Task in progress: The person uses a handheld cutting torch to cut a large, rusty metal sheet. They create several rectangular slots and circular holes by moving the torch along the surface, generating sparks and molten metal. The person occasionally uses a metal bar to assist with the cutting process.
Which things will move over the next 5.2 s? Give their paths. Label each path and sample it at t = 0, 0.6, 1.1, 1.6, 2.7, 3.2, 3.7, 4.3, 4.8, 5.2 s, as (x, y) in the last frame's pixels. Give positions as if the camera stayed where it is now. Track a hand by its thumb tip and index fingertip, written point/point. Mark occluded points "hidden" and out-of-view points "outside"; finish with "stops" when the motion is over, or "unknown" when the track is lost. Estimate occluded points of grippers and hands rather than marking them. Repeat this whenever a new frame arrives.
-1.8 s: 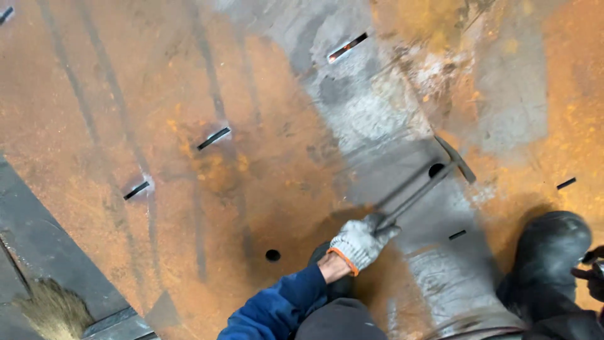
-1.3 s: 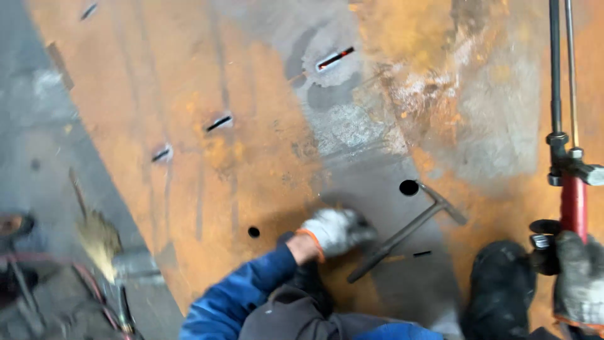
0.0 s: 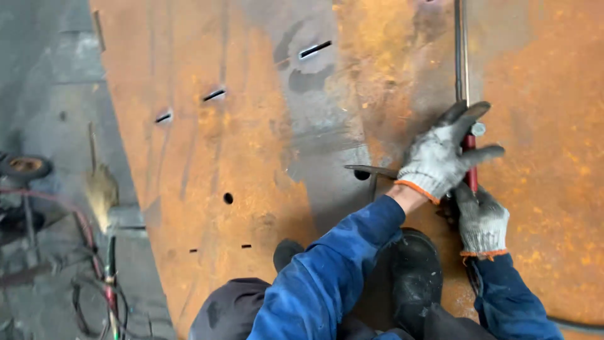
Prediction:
left hand: (499, 154)/(485, 105) (498, 148)/(491, 118) (494, 141)/(490, 115) (493, 141)/(490, 111) stops
right hand: (461, 185)/(463, 189) (462, 193)/(460, 199) (460, 194)/(466, 194) (461, 194)/(466, 195) (461, 192)/(464, 195) (463, 193)/(472, 193) (464, 194)/(472, 194) (463, 195)/(468, 198) stops

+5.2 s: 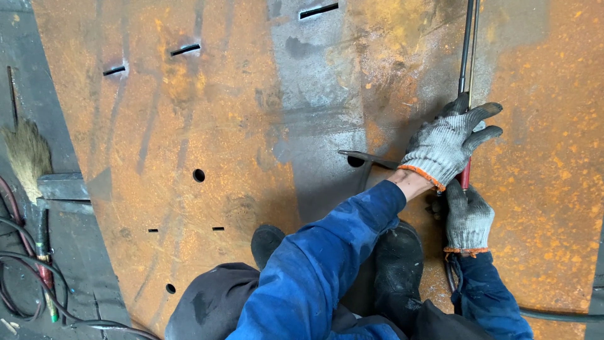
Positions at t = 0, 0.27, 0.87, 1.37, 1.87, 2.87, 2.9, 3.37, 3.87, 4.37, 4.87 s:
left hand: (496, 133)/(500, 108) (496, 133)/(501, 108) (498, 136)/(500, 114) (496, 135)/(498, 117) (495, 136)/(495, 120) (494, 137)/(497, 117) (494, 137)/(496, 117) (497, 139)/(493, 120) stops

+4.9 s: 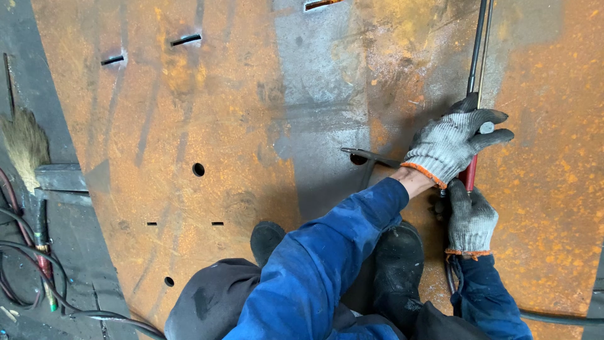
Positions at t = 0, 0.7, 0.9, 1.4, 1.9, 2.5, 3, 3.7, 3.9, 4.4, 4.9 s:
left hand: (509, 140)/(503, 120) (507, 140)/(501, 120) (509, 140)/(502, 119) (508, 140)/(502, 120) (507, 141)/(500, 121) (506, 142)/(498, 122) (505, 143)/(497, 122) (504, 141)/(496, 121) (505, 142)/(495, 122) stops

